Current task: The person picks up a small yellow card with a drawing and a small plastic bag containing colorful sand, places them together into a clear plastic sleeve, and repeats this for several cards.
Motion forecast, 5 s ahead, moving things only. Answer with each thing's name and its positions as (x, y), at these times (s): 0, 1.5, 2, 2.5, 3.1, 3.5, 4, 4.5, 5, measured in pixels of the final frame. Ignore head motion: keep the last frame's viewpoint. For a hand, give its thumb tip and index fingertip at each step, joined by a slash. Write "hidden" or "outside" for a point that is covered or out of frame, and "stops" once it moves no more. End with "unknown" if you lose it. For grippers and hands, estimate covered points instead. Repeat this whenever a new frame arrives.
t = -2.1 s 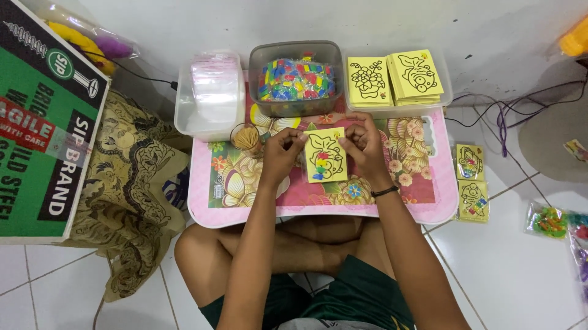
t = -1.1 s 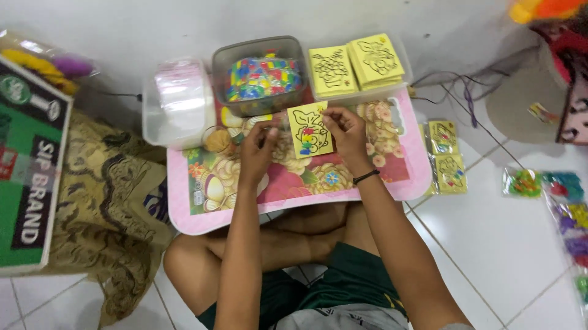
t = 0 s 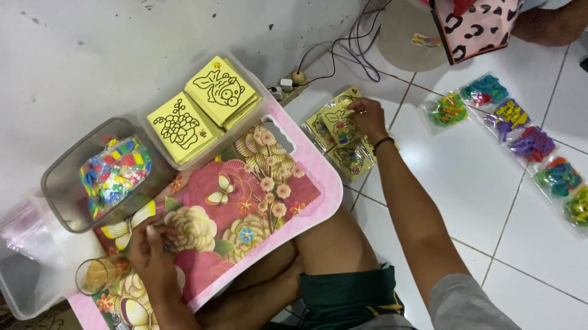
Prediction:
bagged yellow fish card with colored sand: (342, 124) (319, 126) (322, 126) (323, 127) (323, 127) hidden hidden hidden hidden
clear plastic sleeve: hidden hidden hidden hidden hidden hidden (26, 243) (18, 251) (145, 195)
left hand: (151, 228)/(159, 217) (150, 228)/(161, 220) (154, 225)/(166, 216) (150, 225)/(165, 216) (143, 228)/(153, 217) (139, 225)/(143, 212) (160, 226)/(158, 208) (161, 226)/(162, 210) (106, 247)/(133, 211)
right hand: (352, 117)/(348, 110) (314, 141)/(310, 122) (315, 138)/(315, 116) (321, 114)/(321, 94) (196, 166)/(181, 142) (89, 228)/(48, 219) (58, 263)/(47, 253) (18, 263)/(20, 262) (134, 203)/(138, 201)

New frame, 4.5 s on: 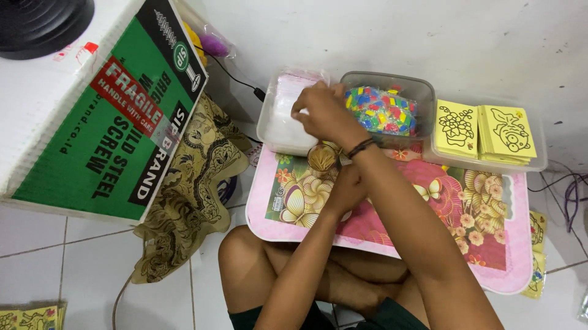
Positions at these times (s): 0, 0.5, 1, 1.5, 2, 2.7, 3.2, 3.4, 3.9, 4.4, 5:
clear plastic sleeve: (296, 108) (405, 157) (383, 181) (382, 185) (382, 186) (382, 181) (388, 186) (387, 186) (385, 185) (385, 181) (383, 179)
left hand: (372, 179)/(379, 170) (360, 163)/(379, 156) (377, 171)/(376, 180) (384, 175)/(384, 182) (381, 180)/(383, 184) (384, 181)/(378, 186) (385, 189)/(383, 193) (385, 197)/(381, 195) (384, 190)/(378, 190) stops
right hand: (298, 117)/(296, 117) (410, 158)/(407, 158) (421, 183)/(402, 175) (394, 181)/(392, 178) (394, 182)/(395, 181) (396, 185)/(413, 154) (400, 180)/(399, 188) (402, 181)/(401, 191) (412, 174)/(416, 160) (442, 155)/(443, 139) (458, 147)/(454, 141)

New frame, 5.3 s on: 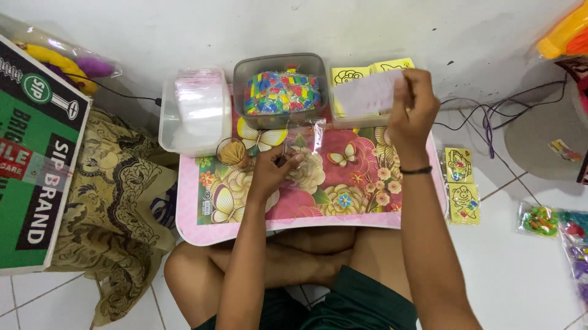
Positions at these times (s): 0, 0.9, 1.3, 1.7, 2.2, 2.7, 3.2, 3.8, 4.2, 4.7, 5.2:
clear plastic sleeve: (303, 151) (304, 178) (302, 180) (302, 182) (300, 185) (290, 165) (293, 167) (313, 154) (313, 155) (317, 155) (319, 152)
yellow card with flower bouquet drawing: (367, 94) (344, 137) (346, 142) (336, 154) (335, 161) (357, 154) (335, 152) (325, 152) (321, 154) (304, 155) (305, 154)
left hand: (301, 157)/(297, 160) (306, 173)/(304, 173) (303, 170)/(303, 174) (305, 172)/(305, 173) (307, 174)/(304, 175) (267, 144)/(298, 156) (279, 154)/(290, 162) (292, 156)/(298, 158) (301, 165)/(297, 169) (301, 163)/(294, 161) (293, 152)/(294, 162)
right hand: (401, 77)/(395, 74) (364, 136)/(372, 125) (367, 137)/(372, 126) (355, 145)/(357, 134) (343, 160)/(351, 146) (371, 149)/(367, 143) (353, 163)/(348, 149) (349, 148)/(357, 127) (346, 152)/(353, 125) (343, 162)/(342, 130) (346, 150)/(347, 125)

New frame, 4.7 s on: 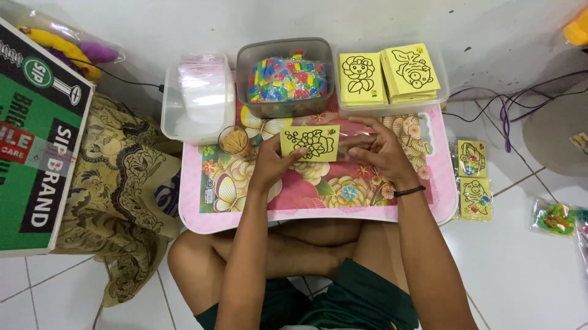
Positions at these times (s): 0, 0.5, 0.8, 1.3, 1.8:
clear plastic sleeve: (323, 144) (325, 141) (323, 137) (320, 135) (312, 133)
yellow card with flower bouquet drawing: (310, 144) (311, 142) (308, 139) (304, 138) (301, 135)
left hand: (306, 152)/(300, 150) (298, 141)/(300, 151) (293, 137)/(298, 138) (289, 134)/(287, 120) (287, 132)/(295, 125)
right hand: (350, 152)/(350, 118) (354, 139)/(355, 113) (369, 127)/(375, 110) (385, 118)/(391, 104) (315, 65)/(310, 61)

